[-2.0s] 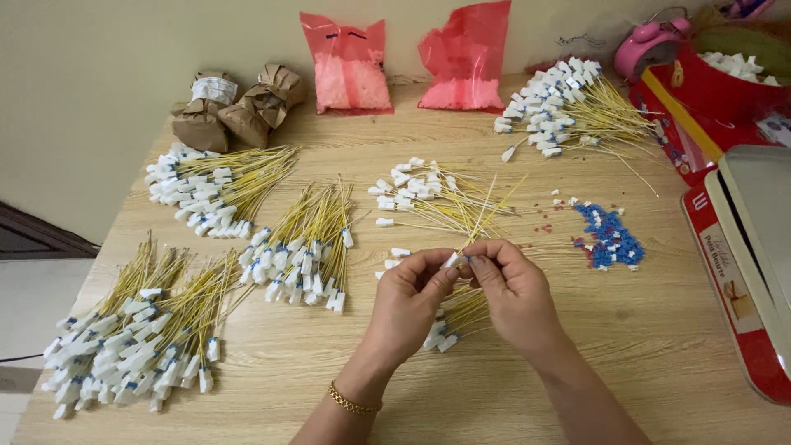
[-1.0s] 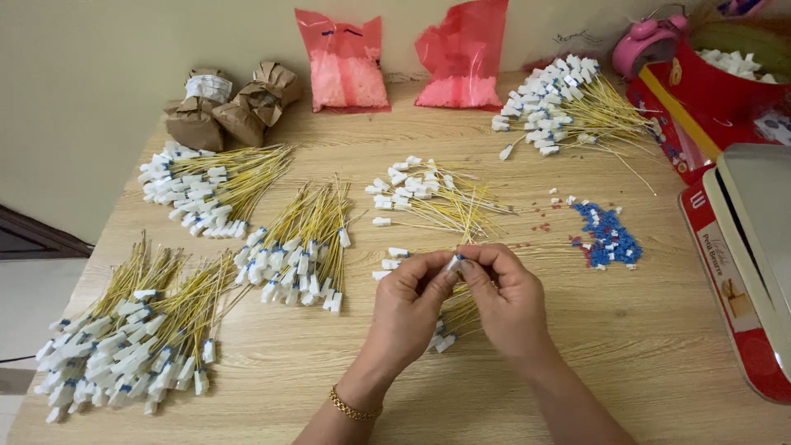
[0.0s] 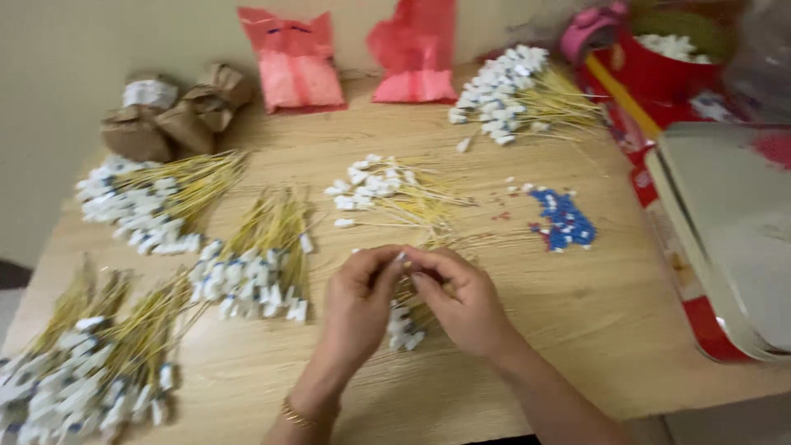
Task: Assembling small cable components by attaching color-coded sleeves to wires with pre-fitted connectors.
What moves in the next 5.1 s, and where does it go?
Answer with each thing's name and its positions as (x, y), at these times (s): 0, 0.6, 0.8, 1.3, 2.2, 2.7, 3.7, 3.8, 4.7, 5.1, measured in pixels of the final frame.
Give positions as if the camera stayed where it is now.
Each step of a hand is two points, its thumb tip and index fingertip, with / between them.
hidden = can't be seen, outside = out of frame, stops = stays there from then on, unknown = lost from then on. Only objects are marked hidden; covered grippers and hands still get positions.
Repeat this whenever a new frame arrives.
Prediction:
yellow wire with white connector: (376, 225) (372, 228) (374, 228) (395, 244) (430, 231) (426, 237) (390, 257) stops
yellow wire with white connector: hidden hidden hidden hidden (373, 213) (373, 213) (373, 213) (373, 213) (371, 221) (372, 235)
left hand: (401, 269)/(410, 254) (346, 236)/(341, 214) (344, 233)/(340, 228) (364, 255)/(364, 242) (406, 280)/(399, 252) (397, 276)/(397, 257) (343, 263)/(354, 250) (345, 250)/(352, 237) (350, 233)/(351, 226) (343, 240)/(339, 229)
right hand: (415, 283)/(401, 252) (532, 233)/(534, 229) (534, 229)/(539, 229) (477, 248)/(472, 234) (417, 265)/(412, 255) (415, 272)/(410, 260) (559, 264)/(556, 256) (557, 261)/(552, 250) (556, 252)/(557, 245) (506, 240)/(500, 229)

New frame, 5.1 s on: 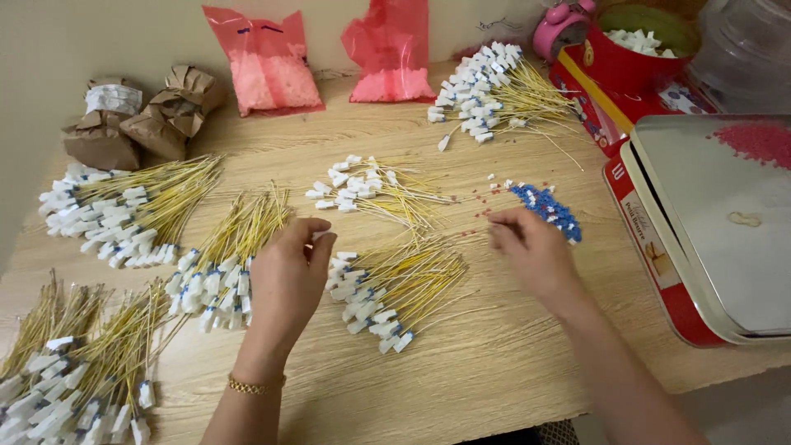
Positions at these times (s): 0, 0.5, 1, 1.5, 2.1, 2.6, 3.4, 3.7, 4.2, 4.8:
yellow wire with white connector: (361, 235) (362, 249) (385, 246) (394, 236) (415, 247) (409, 247) (401, 249) (401, 246) hidden hidden
small blue sleeve: hidden hidden (427, 246) (403, 268) (398, 271) (396, 271) (391, 271) (384, 269) hidden hidden
left hand: (331, 241)/(327, 230) (332, 256)/(336, 243) (355, 266)/(348, 239) (370, 276)/(371, 258) (392, 291)/(397, 271) (396, 292)/(400, 270) (386, 289)/(391, 271) (384, 282)/(393, 268) (345, 276)/(354, 267) (337, 217)/(344, 210)
right hand: (493, 235)/(487, 224) (507, 193)/(506, 186) (437, 243)/(432, 232) (407, 271)/(400, 261) (406, 279)/(403, 267) (410, 270)/(405, 266) (394, 287)/(384, 272) (394, 293)/(382, 267) (471, 199)/(471, 195) (524, 195)/(519, 189)

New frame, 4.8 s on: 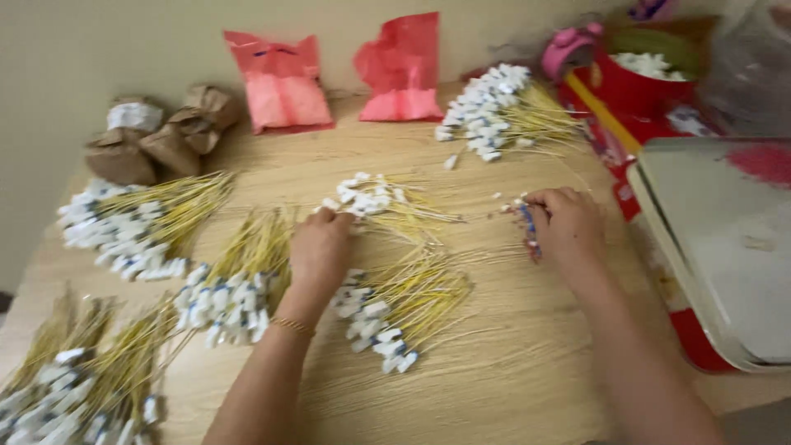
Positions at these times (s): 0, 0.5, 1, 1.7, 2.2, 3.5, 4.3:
yellow wire with white connector: (368, 224) (369, 230) (376, 233) (412, 247) (419, 248) hidden hidden
small blue sleeve: hidden hidden hidden (444, 258) (406, 273) hidden hidden
left hand: (345, 230)/(352, 223) (340, 237)/(342, 229) (341, 248)/(346, 232) (388, 292)/(390, 263) (403, 295)/(407, 275) (354, 220)/(351, 206) (351, 225)/(350, 211)
right hand: (531, 210)/(527, 204) (534, 214)/(531, 208) (521, 206)/(525, 205) (451, 267)/(443, 253) (412, 282)/(403, 271) (576, 272)/(572, 252) (561, 266)/(547, 254)

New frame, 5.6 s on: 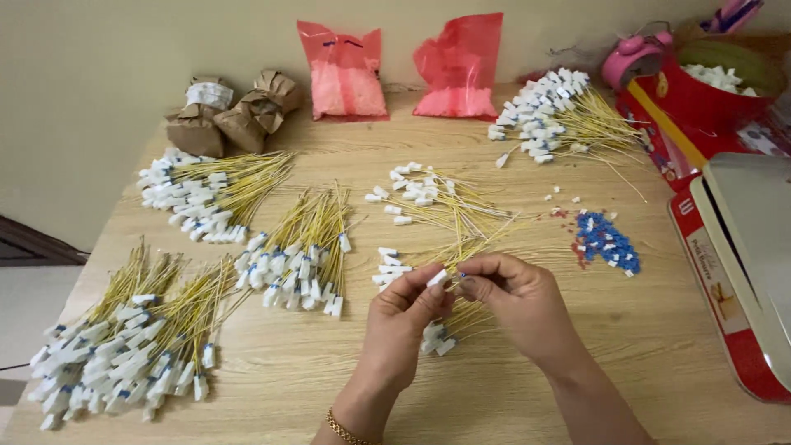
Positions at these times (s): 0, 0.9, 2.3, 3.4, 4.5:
yellow wire with white connector: (433, 220) (433, 220) (422, 218) (456, 259) (462, 250)
small blue sleeve: hidden hidden hidden (470, 271) (447, 270)
left hand: (439, 291)/(442, 271) (447, 295)/(453, 276) (397, 242)/(400, 235) (431, 276)/(432, 257) (444, 291)/(449, 268)
right hand: (467, 286)/(461, 271) (454, 292)/(445, 281) (590, 273)/(583, 263) (475, 291)/(469, 270) (452, 288)/(444, 265)

